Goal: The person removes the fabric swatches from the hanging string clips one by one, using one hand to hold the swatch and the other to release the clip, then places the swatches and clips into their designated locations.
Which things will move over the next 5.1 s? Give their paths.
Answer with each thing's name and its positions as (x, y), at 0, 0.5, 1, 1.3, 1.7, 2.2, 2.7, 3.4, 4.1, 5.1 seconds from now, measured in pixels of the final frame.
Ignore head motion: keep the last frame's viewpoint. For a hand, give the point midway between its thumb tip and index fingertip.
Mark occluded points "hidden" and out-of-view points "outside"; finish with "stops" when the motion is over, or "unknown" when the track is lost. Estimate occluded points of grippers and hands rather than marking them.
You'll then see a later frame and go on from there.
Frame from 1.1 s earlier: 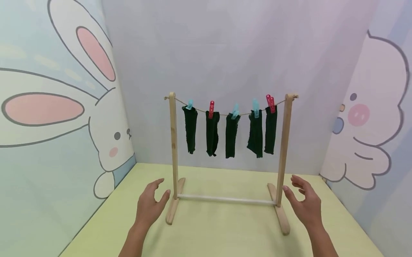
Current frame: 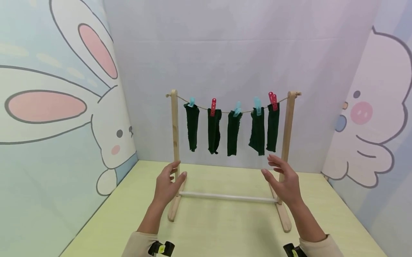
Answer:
left hand: (181, 169) (186, 163) (188, 152) (189, 147) (191, 145) (192, 147) (190, 152) (187, 154) (185, 156) (185, 157)
right hand: (269, 166) (256, 161) (246, 153) (242, 147) (236, 137) (231, 129) (222, 113) (203, 96) (192, 93) (193, 94)

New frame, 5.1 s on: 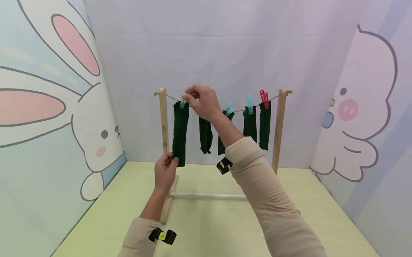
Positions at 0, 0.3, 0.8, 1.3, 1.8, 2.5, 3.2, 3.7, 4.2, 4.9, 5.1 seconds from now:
dark green fabric swatch: (180, 134) (181, 135) (177, 173) (173, 176) (170, 182) (160, 184) (158, 190) (155, 201) (154, 205) (150, 210) (150, 212)
light blue clothespin: (184, 101) (186, 99) (193, 95) (203, 94) (212, 108) (221, 132) (231, 157) (238, 168) (244, 180) (256, 191) (257, 194)
left hand: (176, 159) (175, 160) (173, 166) (168, 173) (165, 179) (155, 179) (152, 191) (146, 204) (142, 211) (135, 221) (134, 226)
right hand: (183, 93) (187, 90) (196, 86) (205, 90) (216, 108) (225, 133) (234, 158) (242, 172) (250, 184) (261, 195) (264, 199)

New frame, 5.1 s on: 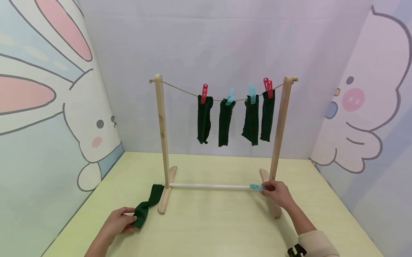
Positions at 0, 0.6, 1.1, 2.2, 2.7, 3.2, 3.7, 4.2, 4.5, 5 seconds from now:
light blue clothespin: (257, 187) (258, 193) stops
left hand: (132, 218) (134, 235) (132, 232) (142, 214) (154, 199) (167, 187) (177, 173) (181, 160) (182, 152) (189, 139)
right hand: (264, 191) (266, 198) (266, 199) (265, 194) (261, 179) (258, 163) (250, 148) (244, 133) (239, 122) (232, 104)

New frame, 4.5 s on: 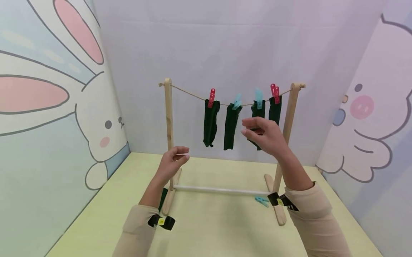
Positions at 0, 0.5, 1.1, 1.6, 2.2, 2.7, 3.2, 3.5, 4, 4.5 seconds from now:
dark green fabric swatch: (210, 124) (210, 124) (210, 124) (212, 126) (208, 129) (207, 131) (205, 130) (204, 130) (205, 130) (195, 162)
left hand: (188, 154) (195, 142) (205, 137) (208, 147) (201, 150) (199, 150) (197, 150) (195, 150) (195, 152) (194, 160)
right hand: (245, 126) (239, 109) (234, 94) (223, 89) (215, 88) (210, 91) (211, 97) (213, 97) (216, 95) (223, 96)

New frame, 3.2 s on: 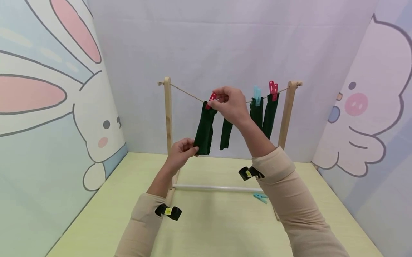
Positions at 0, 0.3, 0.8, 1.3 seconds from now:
dark green fabric swatch: (205, 128) (204, 128) (205, 128) (196, 160)
left hand: (197, 148) (195, 148) (195, 150) (194, 158)
right hand: (211, 95) (213, 96) (216, 94) (223, 94)

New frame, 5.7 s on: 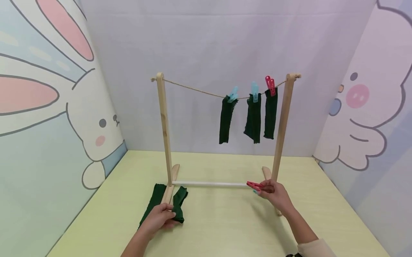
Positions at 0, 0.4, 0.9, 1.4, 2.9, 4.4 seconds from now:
red clothespin: (254, 186) (258, 192) (260, 197) (263, 201) stops
left hand: (173, 215) (169, 222) (170, 229) (167, 228) (169, 216) (192, 177)
right hand: (261, 192) (265, 198) (268, 203) (271, 206) (272, 194) (276, 143)

